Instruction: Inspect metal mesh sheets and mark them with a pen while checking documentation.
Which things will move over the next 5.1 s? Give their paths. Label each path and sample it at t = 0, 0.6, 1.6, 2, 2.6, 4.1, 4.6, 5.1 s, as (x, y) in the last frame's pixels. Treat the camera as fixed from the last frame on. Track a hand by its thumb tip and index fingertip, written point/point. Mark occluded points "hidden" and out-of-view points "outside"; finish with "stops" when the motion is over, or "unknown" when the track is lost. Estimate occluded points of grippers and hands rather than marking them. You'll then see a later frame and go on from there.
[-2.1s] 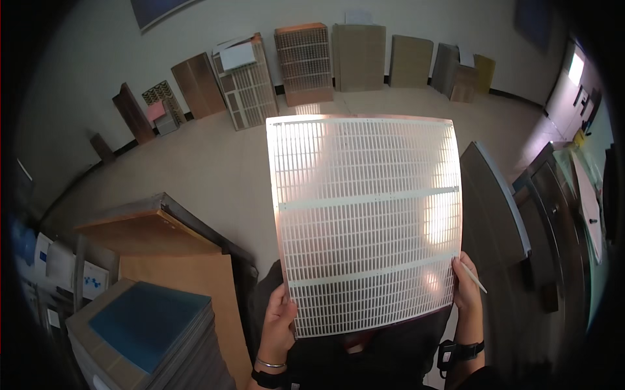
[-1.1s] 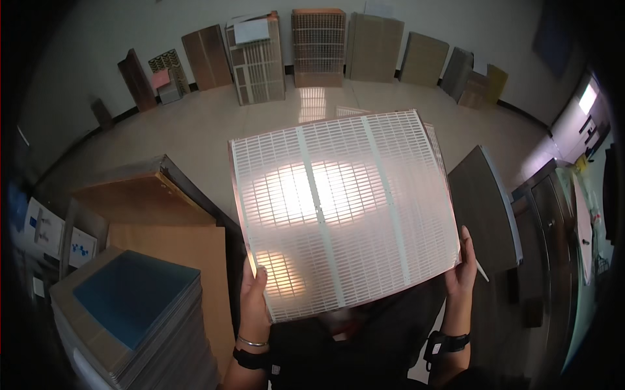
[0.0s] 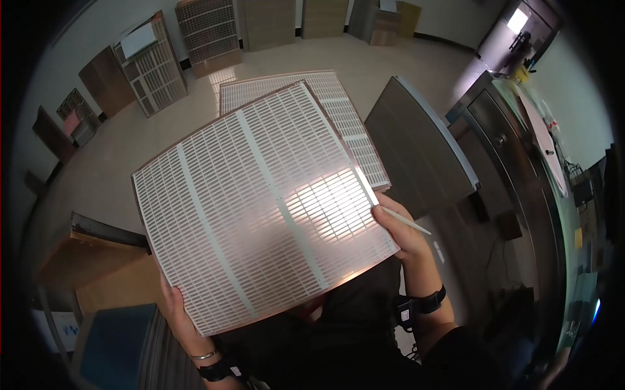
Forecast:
copper-edged white mesh sheet: (262, 205) (227, 178) (201, 205) (208, 205) (82, 233) hidden hidden hidden
copper-edged white mesh sheet: (337, 117) (337, 117) (337, 117) (337, 117) (337, 117) (285, 136) (280, 128) (280, 180)
white pen-like tool: (405, 220) (377, 237) (358, 254) (360, 247) (200, 253) (382, 178) (378, 203) (412, 219)
left hand: (172, 285)/(165, 262) (201, 303)/(189, 273) (202, 304)/(195, 282) (207, 303)/(196, 281) (181, 329)/(183, 312) (210, 244)/(218, 231) (225, 222)/(219, 205) (250, 268)/(238, 243)
right hand: (377, 207)/(357, 194) (352, 224)/(331, 201) (324, 254)/(308, 240) (333, 242)/(317, 230) (165, 254)/(162, 243) (379, 165)/(377, 152) (376, 181)/(375, 166) (400, 197)/(398, 187)

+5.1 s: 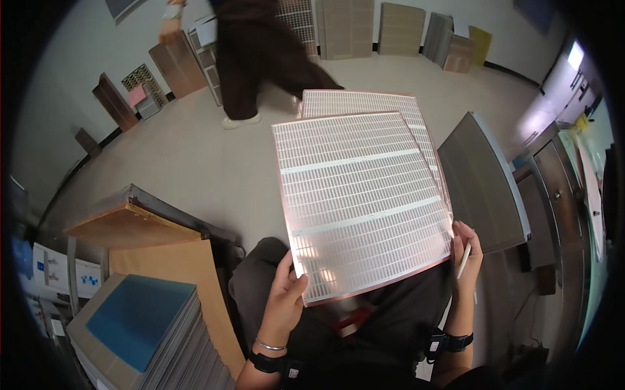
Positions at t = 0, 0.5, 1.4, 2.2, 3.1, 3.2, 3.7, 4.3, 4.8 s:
copper-edged white mesh sheet: (359, 203) (354, 206) (305, 219) (308, 212) (308, 214) (308, 214) (311, 215) (316, 210) (315, 210)
white pen-like tool: (464, 259) (473, 273) (430, 295) (371, 271) (372, 267) (372, 266) (393, 252) stops
left hand: (306, 277)/(298, 250) (273, 287)/(265, 260) (302, 288)/(300, 267) (306, 289)/(308, 276) (306, 291)/(308, 276) (306, 291)/(308, 276) (305, 291)/(306, 274) stops
right hand: (458, 236)/(458, 226) (460, 245)/(458, 231) (410, 282)/(392, 280) (341, 265)/(345, 258) (341, 262)/(345, 258) (341, 262)/(346, 258) (361, 248)/(364, 244) stops

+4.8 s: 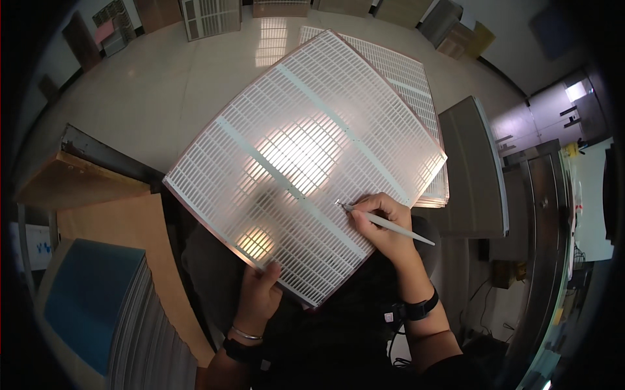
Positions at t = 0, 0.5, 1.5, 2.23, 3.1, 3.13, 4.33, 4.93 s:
white pen-like tool: (388, 224) (412, 225) (391, 276) (388, 272) (391, 266) (391, 266) (375, 288) (378, 286)
left hand: (274, 263)/(274, 243) (276, 264)/(277, 242) (258, 255)/(270, 236) (258, 257)/(270, 238) (279, 267)/(283, 242) (281, 266)/(285, 241) (288, 263)/(291, 240) (289, 261)/(293, 239)
right hand: (354, 215)/(358, 211) (381, 197)/(378, 193) (358, 268)/(364, 263) (353, 265)/(360, 262) (353, 260)/(359, 257) (353, 260)/(359, 257) (341, 283)/(346, 280) (341, 282)/(348, 280)

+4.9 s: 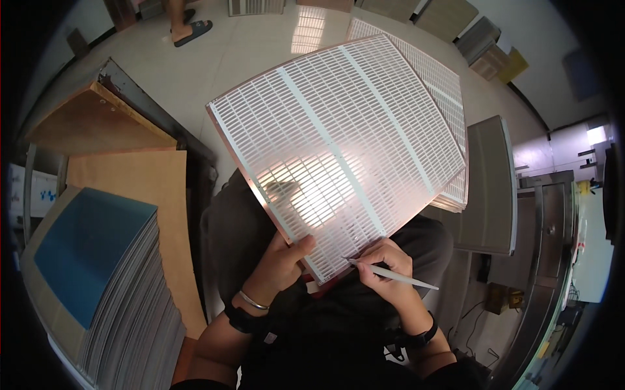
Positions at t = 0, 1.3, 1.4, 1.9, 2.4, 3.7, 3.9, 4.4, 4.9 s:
copper-edged white mesh sheet: (342, 149) (343, 146) (342, 147) (341, 149) (342, 148) (344, 142) (342, 143) (345, 137) (361, 130)
white pen-like tool: (393, 275) (391, 286) (385, 285) (386, 287) (394, 281) (382, 264) (380, 263) (389, 258) (461, 251)
left hand: (312, 236)/(318, 215) (313, 231)/(318, 209) (314, 231)/(319, 209) (316, 232)/(320, 207) (319, 231)/(324, 207) (324, 226)/(327, 203) (323, 225)/(327, 204) (326, 225)/(332, 206) (325, 234)/(333, 216)
right hand: (358, 265)/(365, 265) (357, 273)/(363, 271) (352, 276)/(357, 273) (352, 274)/(358, 272) (357, 270)/(364, 267) (345, 251)/(352, 248) (343, 250)/(350, 247) (357, 244)/(362, 243) (465, 219)/(459, 206)

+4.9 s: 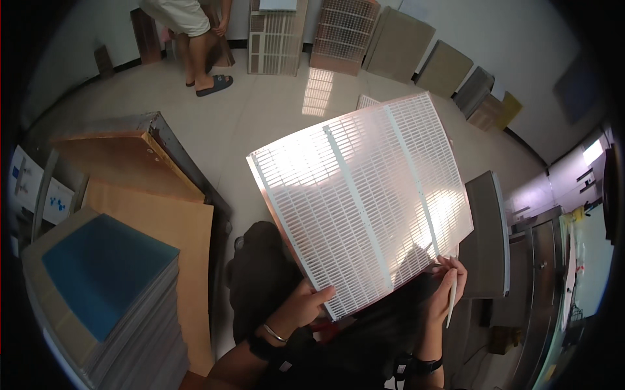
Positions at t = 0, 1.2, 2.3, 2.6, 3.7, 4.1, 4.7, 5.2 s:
copper-edged white mesh sheet: (366, 200) (381, 223) (374, 228) (374, 228) (373, 229) (373, 229) (377, 223) (384, 219)
white pen-like tool: (452, 296) (308, 322) (382, 261) (382, 263) (381, 263) (384, 266) (424, 282) (466, 292)
left hand: (333, 288)/(341, 272) (323, 306)/(328, 287) (331, 299)/(339, 292) (331, 299)/(339, 292) (331, 299)/(338, 290) (330, 299)/(337, 289) (327, 296)/(331, 281) (291, 269)/(297, 268)
right hand: (455, 269)/(450, 259) (286, 306)/(270, 289) (358, 247)/(362, 247) (359, 246)/(363, 247) (358, 247)/(361, 247) (361, 249)/(366, 250) (413, 254)/(410, 250) (466, 273)/(462, 268)

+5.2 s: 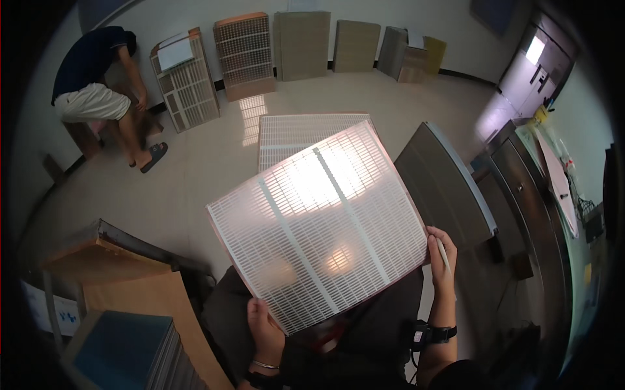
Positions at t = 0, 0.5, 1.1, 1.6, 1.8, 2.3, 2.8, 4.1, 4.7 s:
copper-edged white mesh sheet: (320, 224) (307, 234) (282, 250) (294, 244) stops
white pen-like tool: (443, 253) (440, 270) (406, 290) (394, 293) (401, 292) (403, 288) (405, 285) (403, 283) (399, 280)
left hand: (259, 301)/(265, 297) (214, 304)/(221, 294) (206, 321)/(209, 312) (211, 313)/(215, 307) stops
right hand: (434, 236)/(429, 231) (426, 254)/(419, 241) (387, 276)/(386, 262) (374, 280)/(382, 280) (379, 278)/(386, 278) (384, 276)/(391, 277) (385, 273)/(391, 274) (385, 268)/(390, 270) (378, 265)/(384, 265)

